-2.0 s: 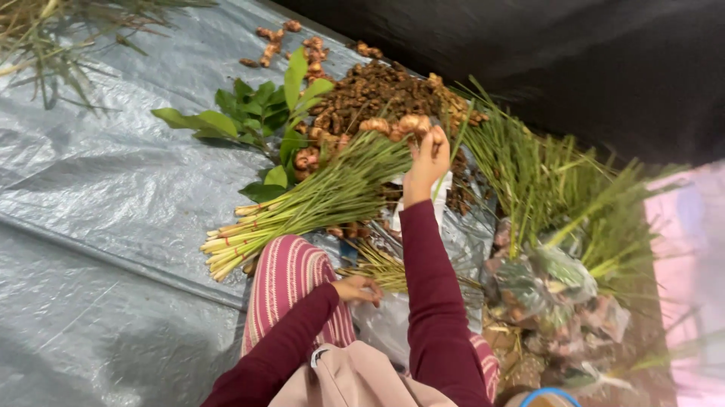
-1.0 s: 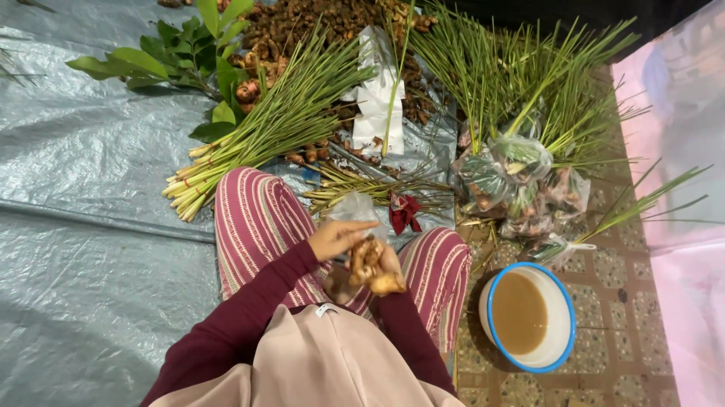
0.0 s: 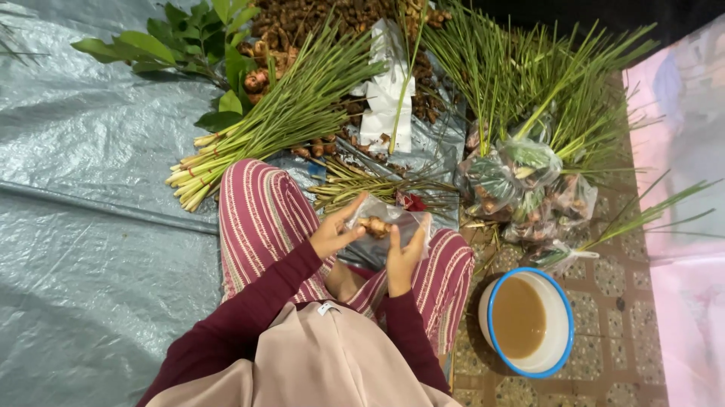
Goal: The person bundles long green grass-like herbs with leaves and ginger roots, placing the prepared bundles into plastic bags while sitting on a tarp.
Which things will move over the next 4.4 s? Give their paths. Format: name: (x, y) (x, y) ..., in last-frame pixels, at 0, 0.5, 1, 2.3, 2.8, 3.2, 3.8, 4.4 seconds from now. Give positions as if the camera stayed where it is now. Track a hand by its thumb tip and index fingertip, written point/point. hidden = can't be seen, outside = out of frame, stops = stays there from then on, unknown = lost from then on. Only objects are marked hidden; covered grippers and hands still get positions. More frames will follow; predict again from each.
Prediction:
knobbly ginger root: (375, 227) (372, 228) (369, 208) stops
clear plastic bag: (391, 226) (381, 229) (372, 220) (375, 206) stops
small bunch of broad green leaves: (227, 106) (227, 106) (227, 106) (229, 99) (215, 71) (335, 127) (453, 214) (471, 227)
green leafy sprig: (215, 121) (215, 121) (215, 121) (215, 121) (215, 121) (215, 121) (215, 121) (218, 106)
left hand: (365, 232)/(366, 195) (360, 232)/(370, 216) (340, 222)/(347, 211) (229, 109)/(216, 93) (213, 79)/(211, 81) (330, 126)/(334, 117) (314, 123)/(319, 120) (243, 112)/(247, 91)
right hand: (395, 226)/(427, 213) (383, 228)/(400, 210) (367, 238)/(373, 219) (449, 214)/(450, 208) (450, 217)/(449, 212) (434, 210)/(438, 205) (443, 215)/(453, 210) (466, 225)/(468, 234)

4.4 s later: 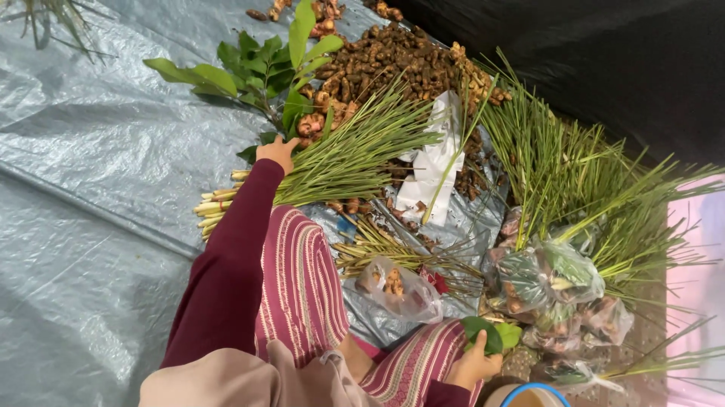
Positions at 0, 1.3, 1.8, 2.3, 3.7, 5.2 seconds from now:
small bunch of broad green leaves: (491, 335) (481, 337) (375, 290) (379, 292) (395, 304) (425, 323)
green leafy sprig: (263, 147) (316, 161) (353, 246) (345, 245) (377, 251) (372, 257)
left hand: (286, 160)/(296, 140) (312, 152)/(313, 145) (340, 211)/(339, 201) (339, 223)/(340, 212) (365, 270)/(373, 269) (365, 260)/(368, 259)
right hand: (486, 333)/(486, 344) (469, 322)/(477, 328) (353, 287)/(360, 284) (368, 282)/(372, 274) (402, 288)/(395, 284) (421, 312)/(422, 306)

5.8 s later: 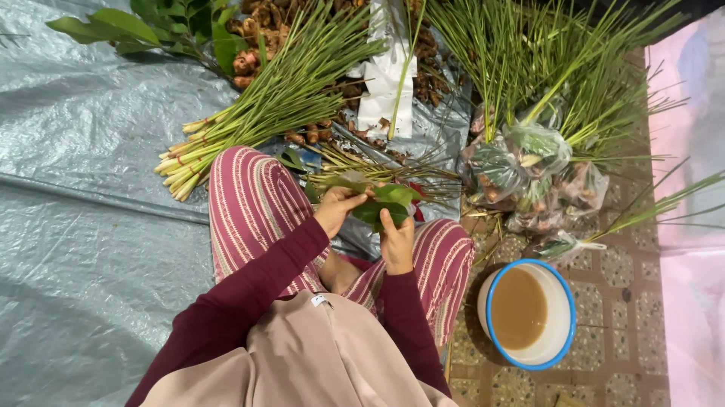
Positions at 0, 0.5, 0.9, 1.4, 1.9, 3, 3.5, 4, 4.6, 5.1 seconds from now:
clear plastic bag: (360, 198) (360, 198) (360, 198) (373, 206) (366, 209) (388, 219) (363, 209) (361, 211) (351, 204) (358, 215)
small bunch of broad green leaves: (386, 208) (390, 211) (386, 212) (429, 205) (385, 179) hidden hidden (350, 216) hidden hidden
green leafy sprig: (355, 187) (365, 175) (384, 191) (448, 199) (366, 176) hidden hidden hidden hidden hidden
left hand: (371, 196)/(370, 187) (363, 185)/(362, 180) (369, 217)/(372, 207) (361, 211)/(356, 190) (361, 202)/(347, 195) (380, 222)/(384, 205) (361, 216)/(350, 192) (352, 226)/(350, 209) (337, 212)/(336, 185) (346, 219)/(355, 199)
right hand: (382, 202)/(383, 198) (393, 208)/(393, 206) (379, 211)/(380, 210) (417, 208)/(449, 202) (373, 187)/(392, 170) (367, 220)/(369, 213) (347, 235)/(347, 218) (366, 215)/(380, 196) (345, 218)/(344, 211) (356, 221)/(365, 216)

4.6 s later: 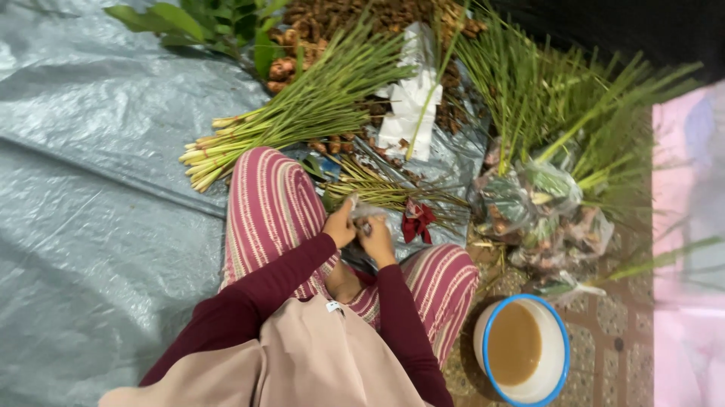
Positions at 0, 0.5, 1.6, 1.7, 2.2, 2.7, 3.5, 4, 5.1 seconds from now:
knobbly ginger root: hidden hidden (375, 216) (375, 215) (377, 219) (379, 223) (384, 228) (387, 232) hidden
clear plastic bag: (366, 218) (371, 229) (366, 219) (367, 219) (367, 221) (370, 222) (382, 215) (382, 220) (380, 235)
small bundle of lemongrass stalks: hidden hidden (297, 90) (297, 90) (295, 84) (268, 71) (488, 231) (504, 218) (396, 172)
left hand: (354, 224)/(356, 198) (365, 232)/(375, 214) (233, 122)/(232, 113) (234, 125)/(233, 121) (227, 109)/(224, 103) (204, 133)/(189, 121) (383, 236)/(383, 223) (373, 219)/(366, 185) (386, 221)/(390, 214)
right hand: (358, 231)/(358, 224) (368, 235)/(377, 231) (388, 219)/(392, 210) (387, 219)/(390, 211) (389, 223)/(391, 215) (401, 225)/(405, 216) (443, 226)/(450, 202) (419, 211)/(418, 214) (380, 214)/(385, 206)

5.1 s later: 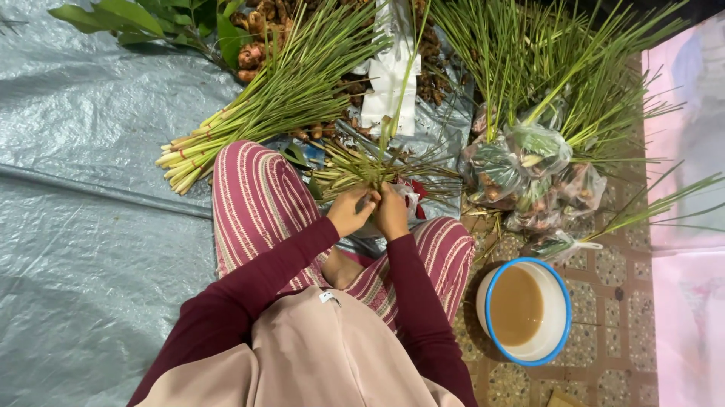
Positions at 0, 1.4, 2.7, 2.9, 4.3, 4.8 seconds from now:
clear plastic bag: (372, 219) (361, 214) (369, 243) (369, 242) (362, 226) (352, 223)
small bundle of lemongrass stalks: (382, 153) (325, 113) (486, 200) (486, 202) (476, 191) (465, 185)
left hand: (375, 204)/(379, 197) (357, 170)/(356, 160) (372, 230)/(377, 220) (372, 230)/(376, 220) (370, 214)/(374, 204) (365, 204)/(363, 197)
right hand: (370, 197)/(374, 189) (386, 205)/(382, 213) (379, 230)/(375, 226) (377, 235)/(376, 229) (381, 208)/(378, 206) (365, 225)/(369, 231)

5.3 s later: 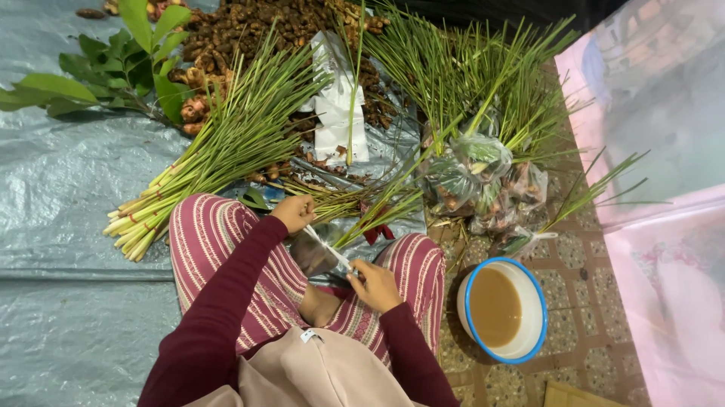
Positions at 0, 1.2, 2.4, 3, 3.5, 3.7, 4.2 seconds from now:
clear plastic bag: (316, 251) (362, 229) (472, 231) (457, 214) (458, 223) (461, 227) (467, 228)
small bunch of broad green leaves: hidden (362, 223) (473, 225) hidden hidden hidden hidden
small bundle of lemongrass stalks: (391, 194) (461, 201) (581, 200) (505, 159) (505, 166) (507, 182) (522, 182)
left hand: (312, 218)/(308, 213) (383, 259)/(388, 262) (254, 212)/(243, 194) (254, 210)/(245, 189) (253, 216)/(243, 193) stops
right hand: (349, 278)/(349, 269) (359, 244)/(394, 227) (502, 240)/(501, 255) (460, 204)/(480, 209) (453, 216)/(476, 212) (455, 219)/(482, 218) (464, 217)/(493, 217)

